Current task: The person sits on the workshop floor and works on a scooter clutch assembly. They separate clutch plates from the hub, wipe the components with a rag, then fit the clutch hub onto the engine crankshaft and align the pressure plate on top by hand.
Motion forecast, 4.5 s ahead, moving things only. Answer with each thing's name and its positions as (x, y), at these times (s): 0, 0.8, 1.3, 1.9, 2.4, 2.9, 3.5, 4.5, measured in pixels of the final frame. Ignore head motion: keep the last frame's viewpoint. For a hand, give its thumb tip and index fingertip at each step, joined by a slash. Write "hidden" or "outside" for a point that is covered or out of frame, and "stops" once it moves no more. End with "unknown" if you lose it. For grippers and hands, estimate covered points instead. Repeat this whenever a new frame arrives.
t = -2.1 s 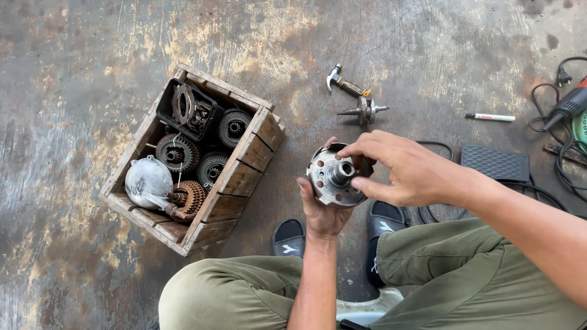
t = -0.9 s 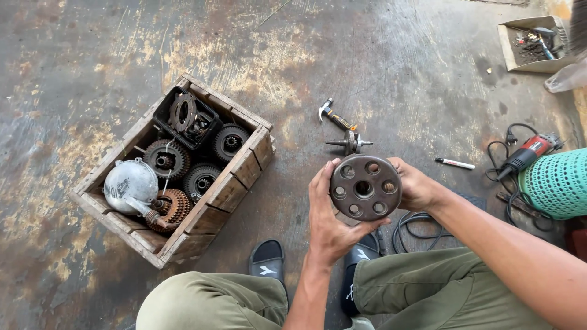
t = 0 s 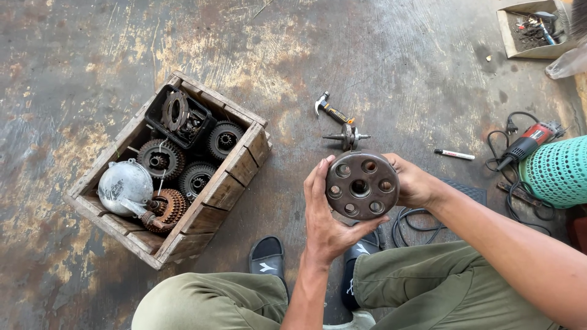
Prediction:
dark metal clutch drum with six holes: (361, 186) (359, 184) (357, 183) (357, 179) (357, 181) (349, 178) (350, 178) (349, 190)
left hand: (387, 219)/(324, 163) (389, 230)/(326, 160) (389, 225)/(326, 158) (389, 220)/(317, 157) (392, 219)/(332, 161) (384, 213)/(316, 156) (386, 214)/(314, 155) (390, 229)/(333, 152)
right hand: (372, 189)/(365, 183) (378, 184)/(367, 180) (372, 181)/(366, 179) (367, 191)/(364, 182) (360, 193)/(360, 184) (358, 192)/(355, 185) (358, 191)/(352, 186) (365, 195)/(353, 179)

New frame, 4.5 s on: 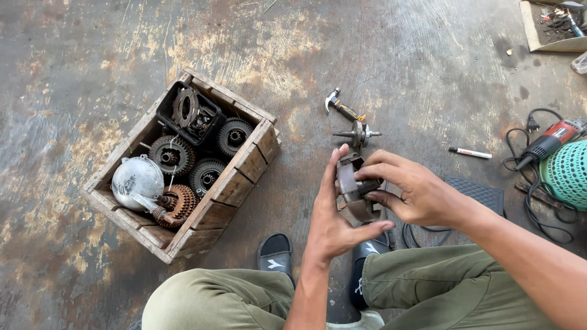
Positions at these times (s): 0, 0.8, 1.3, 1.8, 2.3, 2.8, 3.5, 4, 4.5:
perforated clutch hub plate with center shaft: (366, 187) hidden hidden hidden hidden hidden (348, 197) (352, 198) (344, 191)
left hand: (396, 227)/(338, 150) (394, 226)/(338, 154) (392, 227)/(339, 153) (390, 226)/(338, 154) (389, 226)/(337, 155) (391, 226)/(340, 156) (321, 220)/(342, 163) (319, 206)/(349, 167) (304, 189)/(338, 172)
right hand: (371, 193)/(358, 177) (370, 192)/(363, 182) (373, 192)/(364, 181) (371, 191)/(362, 182) (371, 190)/(363, 183) (372, 192)/(364, 184) (365, 210)/(362, 188) (354, 208)/(347, 196) (351, 203)/(351, 189)

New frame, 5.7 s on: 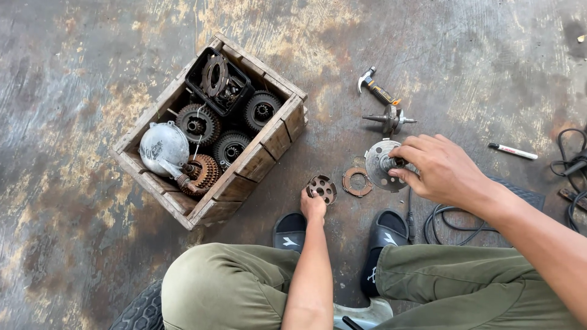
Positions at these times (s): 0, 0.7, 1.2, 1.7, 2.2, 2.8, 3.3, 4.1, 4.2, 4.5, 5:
perforated clutch hub plate with center shaft: (387, 165) (388, 165) (390, 151) (335, 136) (530, 101) outside outside outside hidden hidden outside
left hand: (314, 191)/(310, 188) (313, 156)/(327, 158) (352, 132)/(389, 115) (300, 125)/(340, 101) (566, 57)/(571, 53) outside outside outside unknown
right hand: (393, 173)/(395, 156) (390, 176)/(396, 160) (398, 162)/(406, 145) (520, 120)/(521, 101) outside outside outside outside outside outside outside

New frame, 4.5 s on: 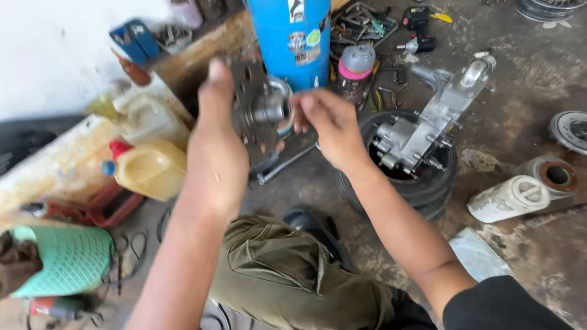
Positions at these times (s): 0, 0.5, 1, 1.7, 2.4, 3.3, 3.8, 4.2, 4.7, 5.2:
perforated clutch hub plate with center shaft: (254, 110) (464, 109) outside (573, 175) outside (185, 271) outside outside outside outside
orange-brown rag: hidden outside outside outside outside (154, 294) outside outside outside outside
left hand: (208, 69)/(269, 83) (470, 67)/(471, 84) outside (568, 147)/outside outside (148, 280)/(165, 237) outside outside outside outside
right hand: (307, 103)/(289, 104) (522, 131)/(505, 127) outside outside outside (170, 239)/(162, 240) outside outside (128, 309)/(115, 315) outside

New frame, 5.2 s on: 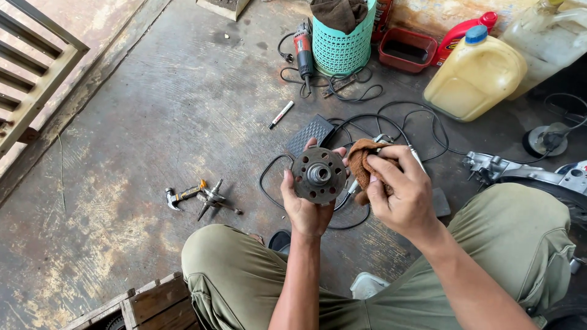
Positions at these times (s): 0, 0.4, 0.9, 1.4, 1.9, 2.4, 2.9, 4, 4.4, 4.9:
perforated clutch hub plate with center shaft: (318, 175) (313, 178) (314, 180) (311, 177) (320, 177) (316, 172) (316, 175) (318, 182) (323, 182) (339, 189)
orange-brown rag: (366, 166) (362, 196) (360, 208) (363, 194) (358, 156) (346, 174) (361, 178) (381, 176) (358, 177) (377, 170)
left hand: (284, 169)/(312, 138) (279, 178)/(301, 140) (279, 183)/(299, 142) (276, 183)/(293, 142) (286, 183)/(303, 142) (289, 179)/(303, 142) (284, 177)/(304, 140) (280, 181)/(306, 142) (284, 183)/(313, 145) (302, 177)/(338, 149)
right hand: (375, 176)/(363, 163) (363, 175)/(352, 183) (345, 188)/(341, 192) (364, 191)/(356, 193) (351, 178)/(348, 162) (332, 204)/(325, 201) (334, 209)/(320, 207) (401, 161)/(395, 156) (358, 182)/(349, 171) (391, 151)/(385, 145)

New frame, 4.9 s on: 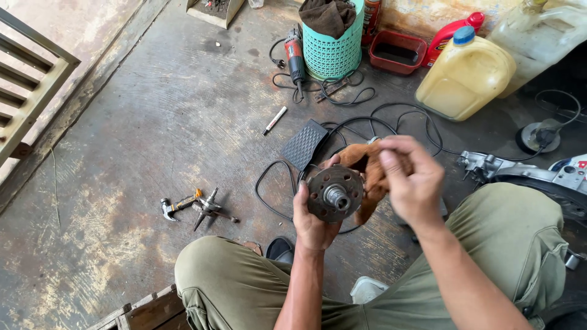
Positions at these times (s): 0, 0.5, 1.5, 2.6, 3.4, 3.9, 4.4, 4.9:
perforated clutch hub plate with center shaft: (334, 194) (335, 197) (341, 201) (349, 217) (283, 190) (262, 203) (275, 205) (283, 203)
orange-brown rag: (371, 174) (358, 180) (376, 190) (349, 188) (332, 181) (271, 210) (296, 217) (316, 235)
left hand: (297, 184)/(332, 154) (299, 172)/(329, 183) (315, 180)/(345, 171) (314, 176)/(366, 197) (251, 182)/(263, 159) (248, 188)/(271, 196) (268, 199)/(274, 182) (273, 198)/(274, 168)
right hand: (384, 155)/(378, 149) (365, 180)/(353, 169) (383, 148)/(370, 157) (341, 187)/(334, 192) (334, 182)/(330, 138) (279, 219)/(258, 198) (276, 225)/(278, 198) (292, 172)/(289, 197)

